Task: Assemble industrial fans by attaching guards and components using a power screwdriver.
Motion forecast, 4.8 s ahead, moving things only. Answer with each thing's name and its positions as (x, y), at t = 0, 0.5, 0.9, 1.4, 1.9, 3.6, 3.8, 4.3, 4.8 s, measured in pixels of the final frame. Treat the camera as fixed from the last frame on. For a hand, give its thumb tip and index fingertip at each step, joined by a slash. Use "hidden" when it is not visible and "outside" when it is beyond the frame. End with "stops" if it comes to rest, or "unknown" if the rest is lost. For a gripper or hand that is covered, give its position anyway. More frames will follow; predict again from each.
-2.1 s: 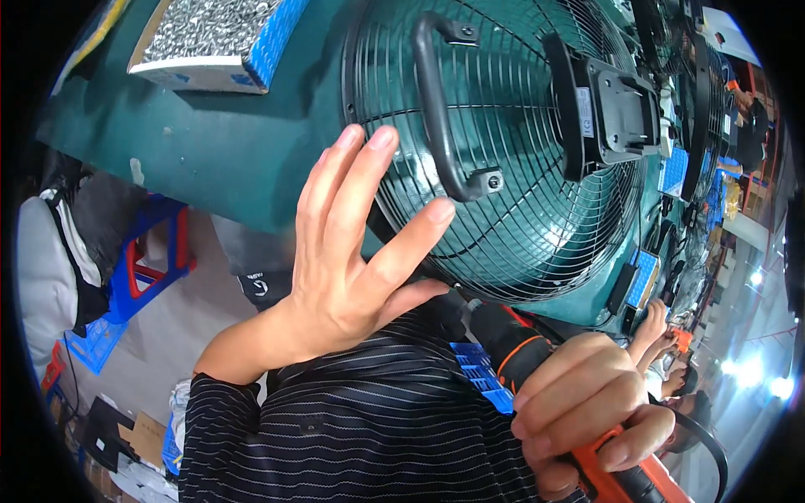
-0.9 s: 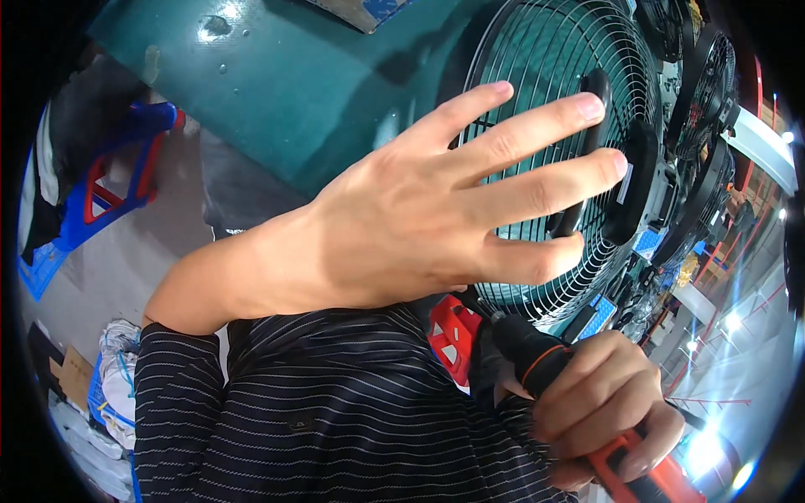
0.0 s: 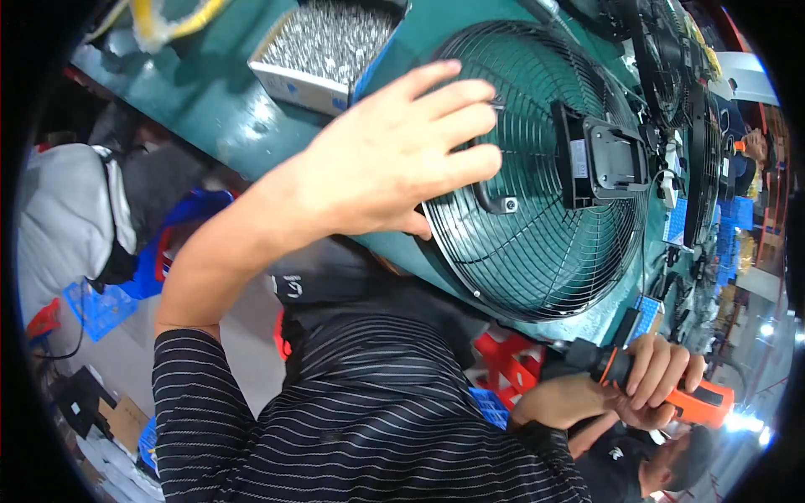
orange and black power screwdriver: (644, 381) (634, 364) (635, 365) (632, 371) (630, 403) (619, 427) (601, 408) (611, 386) (611, 355)
black fan guard with carry handle: (531, 170) (545, 172) (559, 180) (559, 180) (559, 180) (559, 180) (559, 180) (559, 180) (528, 194)
small silver screw: hidden hidden hidden hidden (490, 298) (440, 333) (476, 315) (501, 303) (501, 297)
left hand: (415, 217)/(479, 164) (514, 331)/(555, 302) (301, 60)/(296, 40) (348, 58)/(362, 39) (493, 340)/(504, 334) (457, 345)/(469, 331) (462, 314)/(467, 288) (489, 307)/(490, 274) (474, 297)/(486, 243)
right hand: (666, 414)/(696, 378) (643, 345)/(658, 341) (638, 344)/(657, 339) (637, 354)/(655, 354) (650, 429)/(676, 394) (614, 443)/(648, 408) (579, 444)/(634, 417) (579, 441)/(646, 400) (593, 399)/(658, 343)

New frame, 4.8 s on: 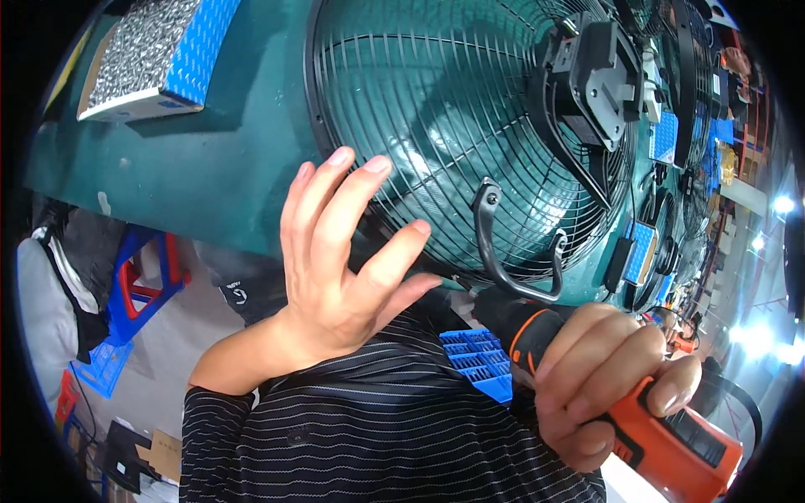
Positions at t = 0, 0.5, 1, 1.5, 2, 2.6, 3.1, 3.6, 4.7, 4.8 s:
orange and black power screwdriver: (604, 396) (593, 395) (654, 346) (600, 260) (651, 296) (638, 296) (670, 409) (655, 411) (573, 431) (573, 435)
black fan guard with carry handle: (475, 126) (476, 118) (493, 99) (489, 97) (477, 110) stops
small silver screw: (455, 278) (375, 218) (299, 162) stops
small silver screw: hidden hidden hidden hidden hidden hidden hidden (320, 247) (419, 293) (432, 295)
left hand: (425, 275)/(417, 217) (429, 278)/(424, 224) (377, 99)/(328, 18) (385, 69)/(319, 5) (143, 45)/(141, 6) (138, 40)/(137, 32) (316, 253)/(320, 244) (371, 317)/(374, 312) (413, 305)/(391, 298) (425, 302)/(412, 288)
right hand: (572, 455)/(672, 387) (545, 453)/(636, 431) (670, 376)/(694, 335) (597, 248)/(598, 227) (650, 279)/(666, 263) (614, 277)/(642, 268) (655, 425)/(685, 385) (630, 427)/(670, 391) (541, 479)/(600, 454) (542, 481)/(598, 456)

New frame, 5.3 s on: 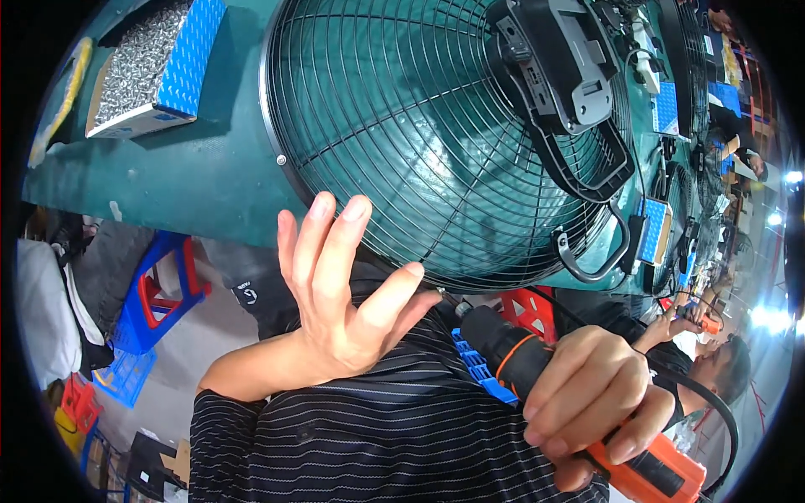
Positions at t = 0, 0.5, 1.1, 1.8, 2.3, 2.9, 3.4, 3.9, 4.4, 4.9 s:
orange and black power screwdriver: (579, 409) (561, 405) (560, 404) (641, 329) (676, 232) (615, 172) (605, 169) (604, 167) (607, 176) (604, 186)
black fan guard with carry handle: (453, 119) (454, 128) (462, 127) (465, 92) (465, 92) (465, 92) (545, 34) outside hidden hidden
left hand: (431, 292)/(409, 263) (410, 291)/(392, 229) (416, 292)/(403, 234) (363, 278)/(384, 261) (355, 275)/(367, 253) (522, 284)/(578, 248) unknown
right hand: (544, 483)/(618, 454) (527, 466)/(619, 435) (525, 467)/(607, 451) (673, 373)/(703, 317) (666, 218)/(657, 229) (595, 163)/(616, 183) (588, 166)/(605, 184) (592, 162)/(610, 179) (594, 171)/(612, 188) (592, 186)/(610, 204)

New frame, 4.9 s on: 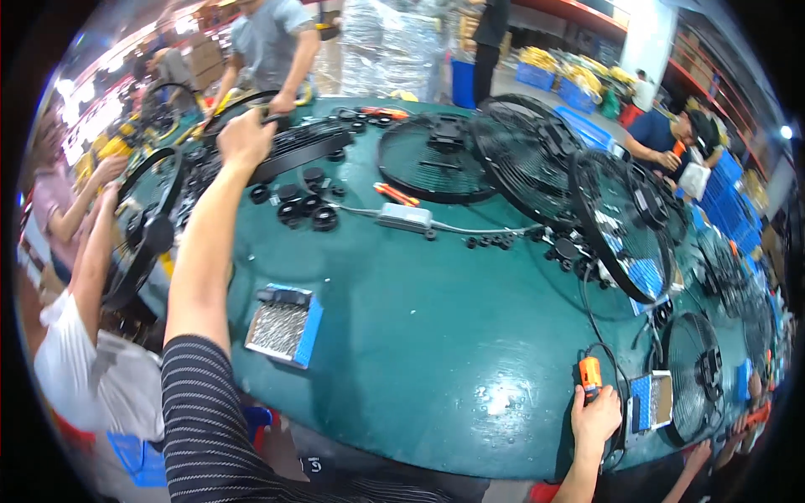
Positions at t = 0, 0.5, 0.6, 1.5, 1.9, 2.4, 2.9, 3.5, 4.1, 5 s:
black fan guard with carry handle: (277, 153) (276, 184) (273, 193) (259, 173) hidden hidden hidden hidden hidden hidden
black fan guard with motor mount: (623, 226) (623, 226) (623, 226) (626, 218) (579, 147) (301, 200) (293, 199) stops
black fan guard with motor mount: (535, 161) (535, 161) (535, 161) (535, 161) (535, 161) (535, 161) (535, 161) (535, 161) (502, 135) (293, 177)
left hand: (273, 122)/(256, 123) (258, 178)/(249, 177) (259, 203)/(254, 197) (351, 422)/(347, 404) (363, 416)/(355, 396) (349, 424)/(338, 405) stops
right hand: (583, 392)/(603, 398) (577, 403)/(601, 398) (613, 349)/(631, 345) (645, 194)/(670, 192) (579, 115)/(611, 80) (280, 180)/(298, 142) (433, 117)/(454, 96) (543, 138)/(573, 128) (521, 109)/(553, 101) (285, 147)/(318, 125)

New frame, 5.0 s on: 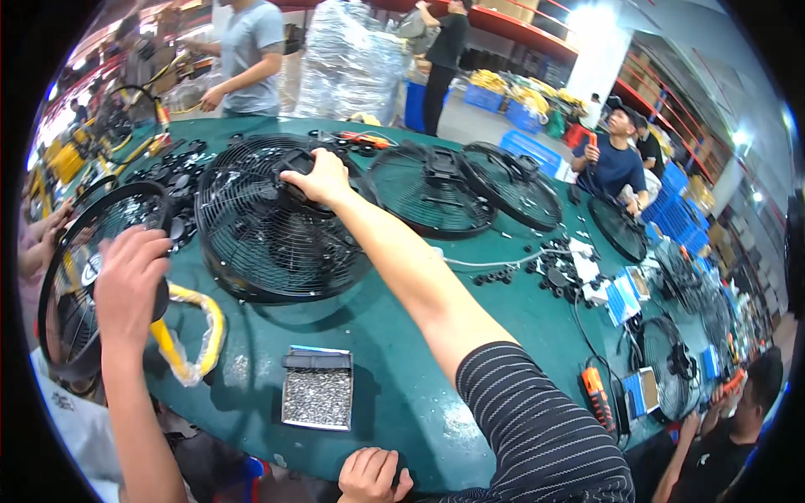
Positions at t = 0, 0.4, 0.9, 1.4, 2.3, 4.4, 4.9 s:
black fan guard with motor mount: (287, 214) (297, 222) hidden hidden (331, 238) hidden hidden
large black fan rim ring: hidden hidden hidden hidden outside (485, 416) (465, 405)
left hand: (403, 470)/(393, 456) (404, 473)/(395, 459) (377, 459)/(368, 444) (434, 461)/(427, 435) (426, 463)/(422, 441) (368, 431)/(354, 413) (357, 429)/(346, 412)
right hand: (282, 178)/(316, 155) (324, 189)/(357, 156) (617, 466)/(621, 435) unknown

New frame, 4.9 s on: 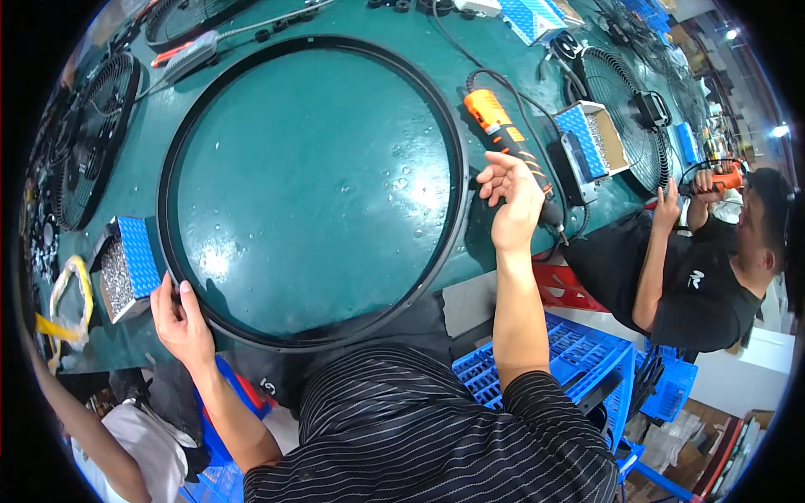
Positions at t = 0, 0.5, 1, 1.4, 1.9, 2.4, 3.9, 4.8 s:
large black fan rim ring: (312, 191) (309, 193) (284, 176) (276, 199) (291, 136) (235, 151) (102, 365) (190, 180)
left hand: (181, 284)/(168, 270) (192, 300)/(177, 277) (203, 337)/(163, 307) (193, 353)/(152, 311) (98, 203)/(117, 160) (105, 247)/(115, 224) (199, 424)/(106, 356) (291, 426)/(180, 430)
right hand: (519, 168)/(488, 157) (472, 181)/(478, 170) (516, 182)/(514, 165) (525, 164)/(519, 150) outside (374, 295)/(350, 272) (420, 159)/(400, 141) (401, 200)/(381, 157)

